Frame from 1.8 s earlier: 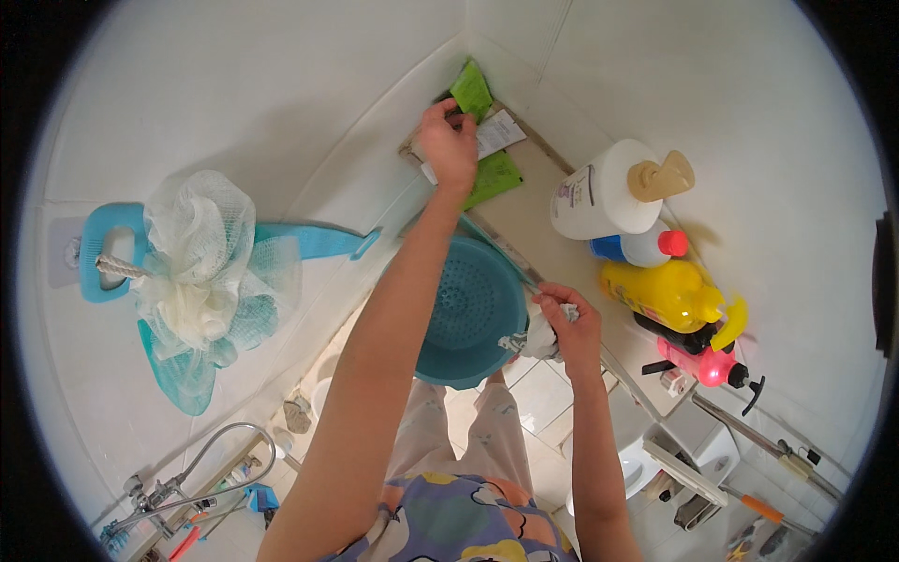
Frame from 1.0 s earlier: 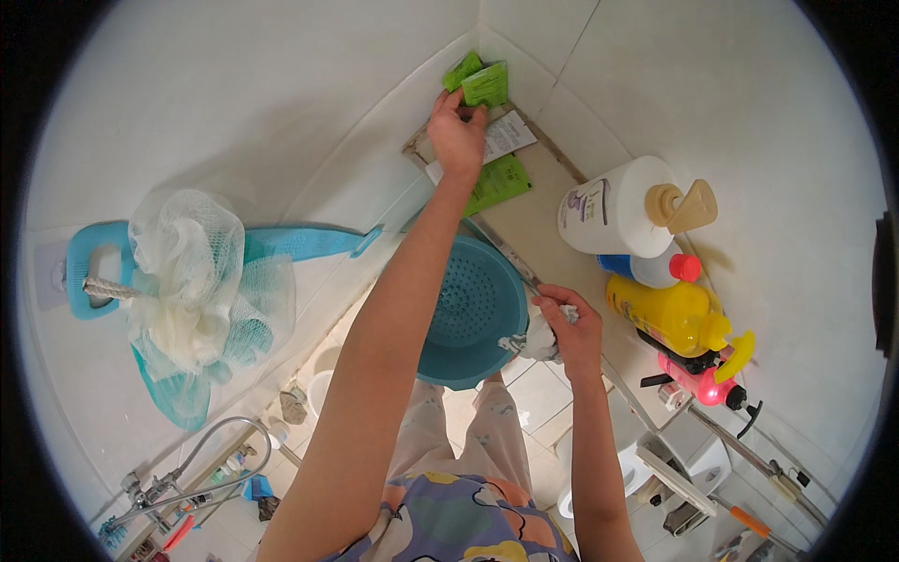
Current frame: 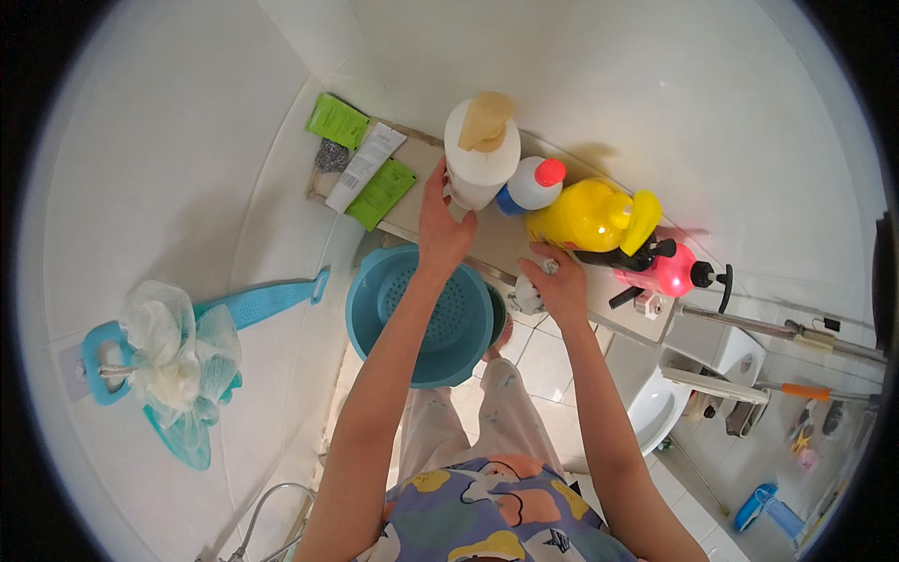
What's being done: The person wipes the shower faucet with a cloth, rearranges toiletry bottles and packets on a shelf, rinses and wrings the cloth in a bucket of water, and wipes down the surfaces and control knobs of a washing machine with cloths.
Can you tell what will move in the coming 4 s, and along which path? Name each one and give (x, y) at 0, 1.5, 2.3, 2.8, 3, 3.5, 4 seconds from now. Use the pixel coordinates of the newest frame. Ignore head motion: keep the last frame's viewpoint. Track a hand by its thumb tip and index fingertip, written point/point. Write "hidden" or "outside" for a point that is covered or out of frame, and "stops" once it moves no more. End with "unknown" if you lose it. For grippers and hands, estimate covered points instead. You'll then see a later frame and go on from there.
white patterned cloth: (530, 291) (377, 526) (386, 476) (403, 426) (407, 425) (415, 417) (411, 439)
left hand: (472, 211)/(443, 162) outside (388, 489)/(387, 483) (404, 438)/(397, 437) (405, 435)/(400, 433) (405, 425)/(408, 421) (402, 429)/(407, 422)
right hand: (522, 263)/(534, 248) (348, 530)/(347, 520) (379, 477)/(376, 469) (393, 409)/(385, 400) (389, 408)/(388, 405) (411, 409)/(412, 403) (398, 446)/(403, 443)

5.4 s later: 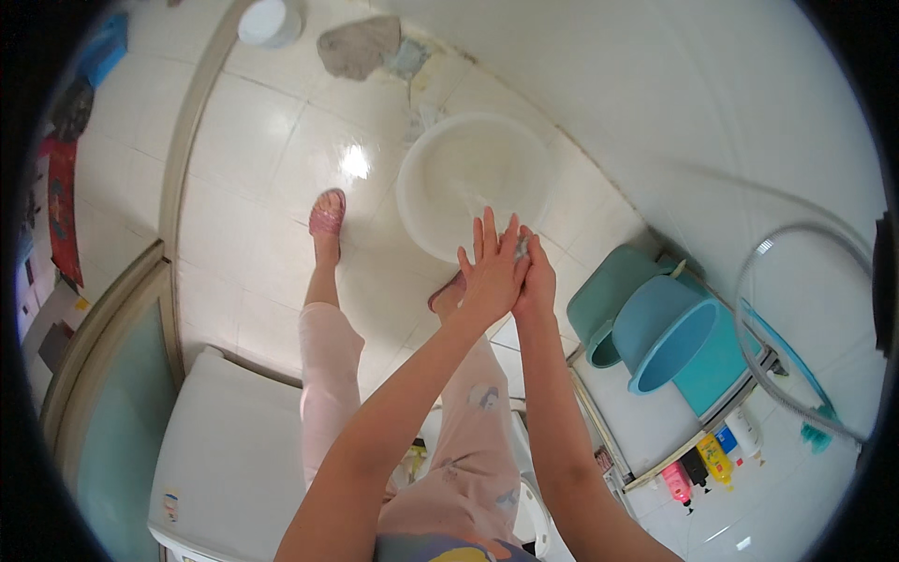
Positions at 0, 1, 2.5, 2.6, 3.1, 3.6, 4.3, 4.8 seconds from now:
white patterned cloth: (523, 246) (571, 373) (658, 376) (650, 372) (664, 437) (647, 478) (663, 471) (679, 458)
left hand: (518, 258)/(508, 225) (566, 378)/(566, 358) (625, 458)/(699, 441) (627, 469)/(687, 452) (686, 437)/(713, 403) (662, 476)/(661, 466) (678, 446)/(671, 444) (698, 448)/(686, 439)
right hand: (535, 233)/(515, 225) (643, 337)/(617, 315) (717, 355)/(687, 343) (706, 355)/(663, 347) (705, 420)/(713, 394) (648, 482)/(654, 468) (666, 487)/(668, 481) (691, 456)/(690, 450)

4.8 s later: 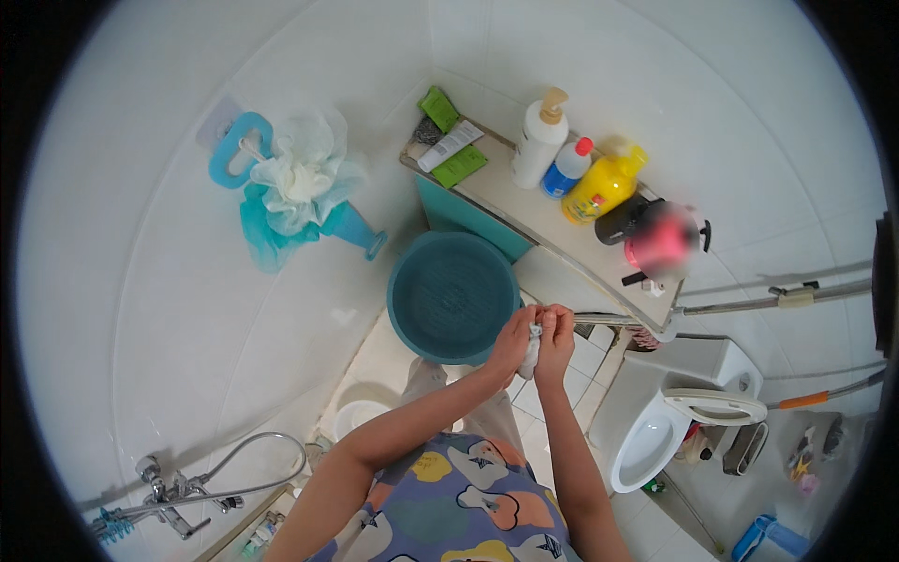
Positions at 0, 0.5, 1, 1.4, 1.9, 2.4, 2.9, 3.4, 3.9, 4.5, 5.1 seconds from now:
white patterned cloth: (531, 351) (518, 309) (517, 343) (536, 337) (590, 337) (581, 355) (565, 384) (578, 402) (566, 399) (555, 392) (543, 360)
long green sachet: (458, 166) (458, 166) (469, 156) (532, 194) (569, 263) (586, 275) (608, 296) (624, 322) (624, 324) (618, 329) (517, 251)
left hand: (531, 306)/(540, 304) (480, 233)/(481, 217) (455, 185)/(458, 176) (485, 204)/(492, 204) (526, 230)/(534, 230) (566, 225)/(575, 228) (626, 240)/(632, 243) (642, 269)/(647, 270) (660, 274)/(663, 277) (662, 290)/(665, 296) (513, 215)/(518, 215)
right hand: (546, 313)/(543, 309) (534, 305)/(527, 290) (533, 335)/(525, 320) (555, 311)/(549, 310) (614, 313)/(619, 299) (603, 331)/(602, 327) (583, 364)/(590, 351) (599, 385)/(606, 374) (585, 385)/(594, 371) (569, 381)/(577, 374) (566, 339)/(567, 331)

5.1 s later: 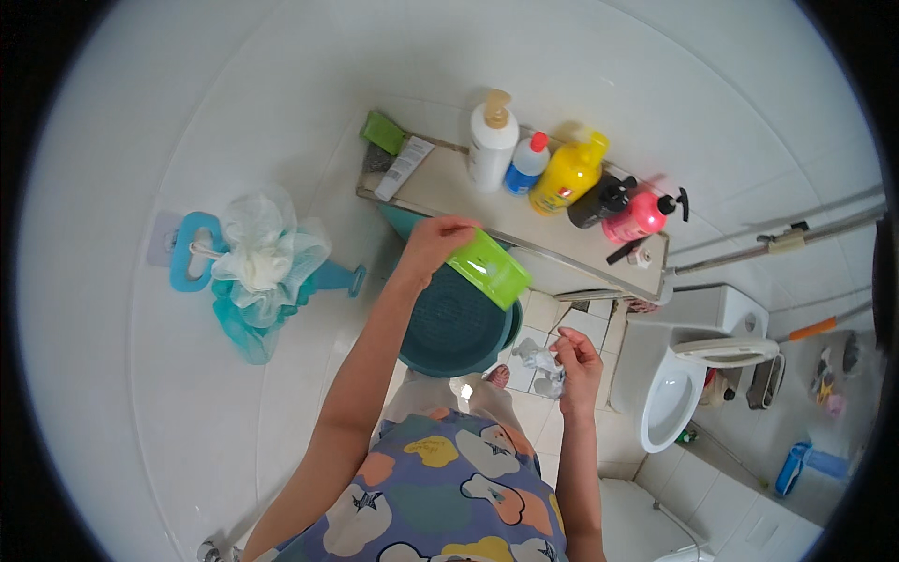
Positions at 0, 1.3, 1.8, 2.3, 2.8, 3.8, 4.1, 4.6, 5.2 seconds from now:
white patterned cloth: (541, 365) (554, 466) (585, 533) (602, 556) outside outside outside outside outside
long green sachet: (489, 267) (438, 189) stops
left hand: (476, 232)/(481, 229) (555, 468)/(550, 457) (590, 517)/(594, 515) (612, 555)/(603, 555) outside (665, 558)/(671, 560) stops
right hand: (558, 339)/(558, 331) (568, 471)/(568, 472) (595, 549)/(593, 548) outside/(613, 561) outside outside outside outside outside

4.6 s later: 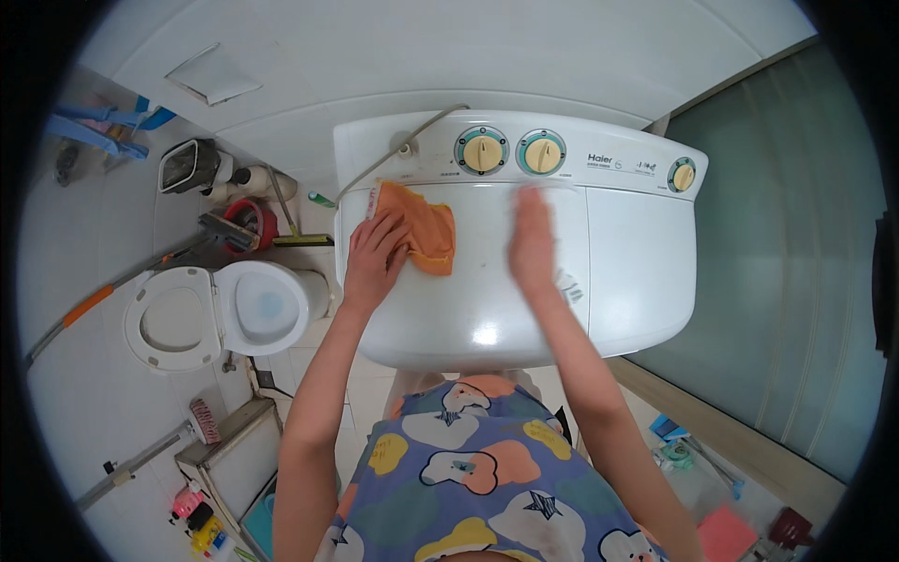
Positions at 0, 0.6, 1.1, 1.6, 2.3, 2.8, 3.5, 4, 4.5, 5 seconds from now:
white patterned cloth: (555, 253) (470, 208) (483, 201) (472, 195) (469, 186) (459, 171) (449, 186) (495, 214) (597, 251) (416, 135)
orange cloth: (419, 226) (417, 224) (417, 226) (419, 228) (425, 224) (427, 223) (431, 223) (433, 225) (550, 212) (583, 234)
left hand: (404, 246)/(407, 224) (411, 248)/(412, 226) (414, 249)/(417, 228) (416, 250)/(418, 231) (416, 251)/(419, 230) (414, 247)/(417, 229) (419, 248)/(423, 231) (418, 247)/(423, 231) (544, 250)/(547, 220) (444, 163)/(450, 125)
right hand: (534, 221)/(529, 191) (462, 175)/(446, 164) (453, 187)/(438, 178) (456, 193)/(442, 185) (474, 177)/(462, 164) (461, 147)/(449, 135) (461, 170)/(441, 160) (501, 212)/(501, 204) (610, 258)/(618, 232) (503, 265)/(499, 237)

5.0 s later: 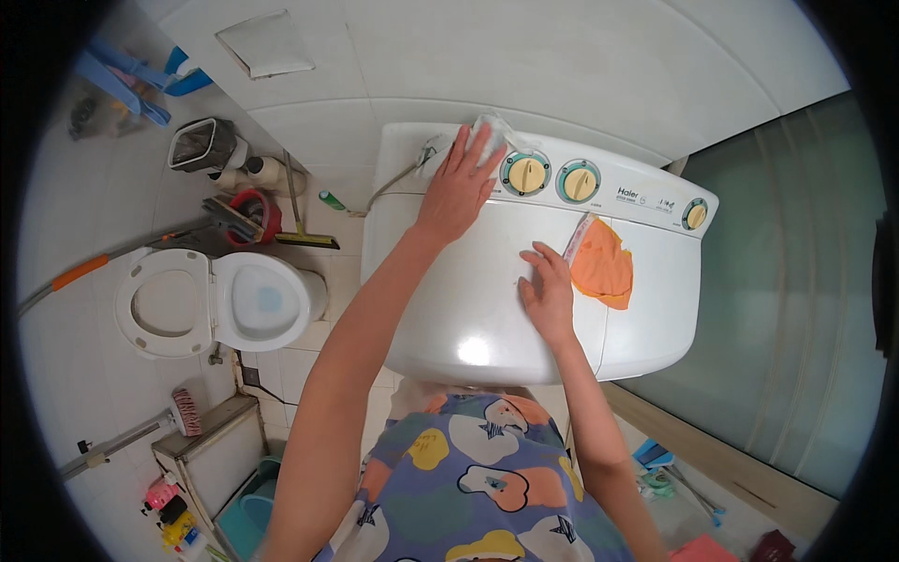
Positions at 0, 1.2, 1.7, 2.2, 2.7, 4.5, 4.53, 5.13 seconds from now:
white patterned cloth: (464, 146) (477, 292) (472, 317) (506, 282) (523, 281) (503, 161) (485, 169) (387, 145)
gray power cord: (399, 176) (399, 176) (399, 176) (399, 176) (399, 176) (399, 176) (399, 176) (439, 182)
left hand: (486, 178)/(499, 142) (480, 338)/(508, 309) (468, 348)/(498, 326) (505, 317)/(528, 284) (473, 279)/(478, 270) (502, 165)/(532, 141) (486, 175)/(518, 152) (380, 165)/(377, 141)
right hand: (528, 284)/(527, 256) (564, 277)/(560, 252) (564, 274)/(557, 252) (542, 279)/(545, 251) (581, 272)/(574, 272) (534, 294)/(530, 290) (534, 294)/(530, 289) (464, 199)/(454, 178)

